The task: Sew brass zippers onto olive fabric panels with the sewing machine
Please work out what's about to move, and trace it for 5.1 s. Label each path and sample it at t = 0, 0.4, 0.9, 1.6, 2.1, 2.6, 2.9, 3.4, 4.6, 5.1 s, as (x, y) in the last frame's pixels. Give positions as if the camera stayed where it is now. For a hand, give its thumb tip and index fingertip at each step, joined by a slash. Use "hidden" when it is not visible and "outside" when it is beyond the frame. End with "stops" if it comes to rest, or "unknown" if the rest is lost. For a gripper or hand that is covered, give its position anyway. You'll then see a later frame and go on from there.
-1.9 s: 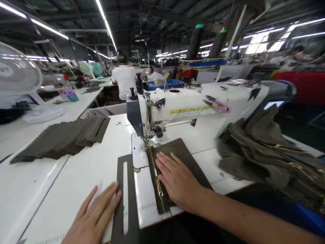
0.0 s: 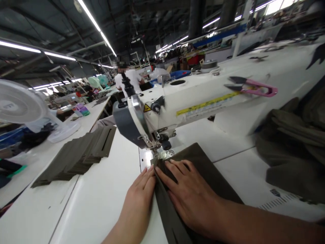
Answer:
olive slotted facing strip: (168, 207) (166, 200) (171, 203) (171, 207) (169, 194) (170, 193) (169, 195) (162, 185) (170, 192) (171, 190)
olive fabric panel with brass zipper: (196, 188) (197, 182) (199, 186) (198, 191) (193, 177) (193, 177) (192, 176) (194, 169) (193, 180) (192, 174)
left hand: (152, 187)/(160, 174) (152, 185)/(159, 172) (155, 185)/(161, 177) (153, 182)/(162, 174) (154, 173)/(162, 166) (156, 171)/(162, 165) (157, 172)/(162, 165) (155, 174)/(161, 162) (158, 171)/(163, 166) (156, 169)/(162, 165)
right hand: (166, 191)/(156, 169) (166, 188)/(158, 165) (169, 189)/(161, 164) (172, 188)/(157, 170) (172, 177)/(158, 163) (172, 177)/(158, 162) (168, 170)/(158, 156) (167, 169)/(158, 154) (171, 177)/(156, 161) (168, 171)/(156, 158)

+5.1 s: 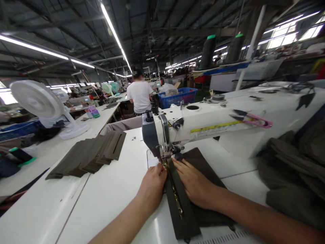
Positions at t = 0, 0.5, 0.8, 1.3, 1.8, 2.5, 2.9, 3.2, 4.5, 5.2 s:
olive slotted facing strip: (178, 199) (173, 192) (175, 194) (176, 194) (173, 180) (170, 171) (167, 164) (169, 170) (171, 167) (172, 167)
olive fabric panel with brass zipper: (199, 186) (199, 185) (200, 188) (201, 186) (196, 173) (190, 164) (191, 166) (189, 165) (188, 165) (191, 165)
left hand: (165, 176)/(171, 174) (162, 196)/(172, 187) (165, 196)/(174, 190) (169, 199)/(177, 194) (167, 185)/(173, 181) (162, 173)/(167, 172) (159, 174)/(156, 188) (173, 193)/(177, 192) (168, 187)/(172, 188) (169, 187)/(173, 188)
right hand: (177, 180)/(166, 167) (186, 226)/(182, 223) (186, 223)/(176, 219) (185, 231)/(178, 228) (180, 206)/(176, 210) (172, 184)/(173, 191) (166, 175)/(168, 170) (172, 164)/(171, 169) (172, 161)/(173, 163) (174, 159)/(175, 160)

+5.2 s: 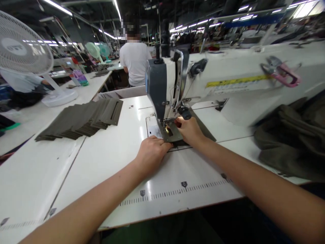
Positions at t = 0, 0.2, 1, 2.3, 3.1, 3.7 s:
olive fabric panel with brass zipper: (191, 129) (192, 128) (191, 127) (193, 128) (189, 121) (186, 122)
left hand: (168, 147)/(171, 149) (168, 147)/(171, 148) (166, 147)/(171, 148) (166, 145)/(170, 145) (162, 131)/(164, 133) (161, 133)/(162, 135)
right hand: (173, 125)/(174, 126) (173, 126)/(174, 125) (173, 122)/(173, 124) (183, 141)/(170, 137) (178, 128)/(169, 130) (177, 128)/(172, 133)

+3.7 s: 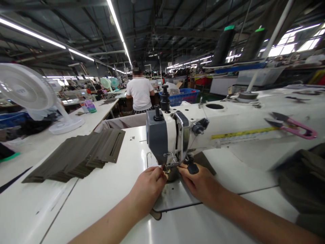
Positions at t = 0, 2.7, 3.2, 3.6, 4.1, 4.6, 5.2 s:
olive slotted facing strip: (172, 174) (203, 190) (191, 172) (198, 174) (197, 168) (202, 167) (202, 166)
olive fabric panel with brass zipper: (194, 167) (205, 211) (211, 200) (210, 202) (209, 204) (212, 207) (211, 207)
left hand: (165, 180)/(167, 182) outside outside/(265, 220) (169, 192)/(168, 183) (162, 177)/(165, 179) (168, 185)/(171, 181) (170, 182)/(171, 182)

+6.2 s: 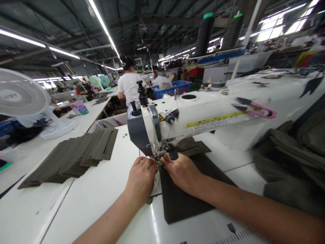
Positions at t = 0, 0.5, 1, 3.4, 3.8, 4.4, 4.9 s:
olive slotted facing strip: (185, 150) (179, 175) (188, 195) (167, 201) (173, 211) (174, 206) (173, 208)
olive fabric panel with brass zipper: (191, 181) (181, 197) (178, 228) (194, 203) (202, 197) (201, 197) (200, 200)
left hand: (157, 167)/(158, 169) (151, 187)/(156, 189) (166, 187)/(170, 182) (151, 207)/(161, 207) (160, 199)/(169, 179) (159, 198)/(165, 183) (158, 198)/(161, 190)
right hand: (166, 164)/(162, 165) (202, 191)/(191, 175) (197, 201)/(200, 218) (181, 164)/(175, 154) (193, 147)/(187, 153) (188, 152)/(189, 149) (185, 150)/(186, 147)

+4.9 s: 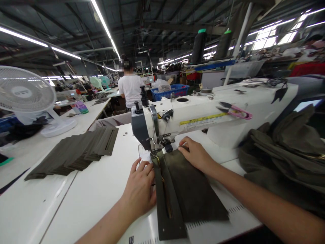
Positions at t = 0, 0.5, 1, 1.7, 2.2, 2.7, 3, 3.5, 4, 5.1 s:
olive slotted facing strip: (167, 195) (170, 194) (169, 197) (170, 200) (170, 199) (167, 191) (166, 189) (165, 185) (162, 171) (163, 171)
olive fabric panel with brass zipper: (190, 188) (191, 184) (191, 185) (189, 184) (189, 184) (186, 181) (188, 182) (188, 180) (184, 167) (179, 163)
left hand: (155, 185)/(158, 179) (158, 183)/(160, 177) (153, 182)/(157, 164) (153, 184)/(162, 169) (153, 185)/(162, 168) (156, 192)/(164, 184) (158, 198)/(165, 191) (159, 194)/(166, 189) (157, 179)/(163, 175) (151, 183)/(161, 170)
right hand: (180, 146)/(181, 144) (172, 163)/(165, 157) (165, 173)/(158, 165) (164, 181)/(157, 165) (164, 179)/(157, 164) (173, 180)/(167, 184) (179, 226)/(164, 205) (178, 212)/(164, 202) (171, 192)/(159, 185) (161, 156)/(164, 159)

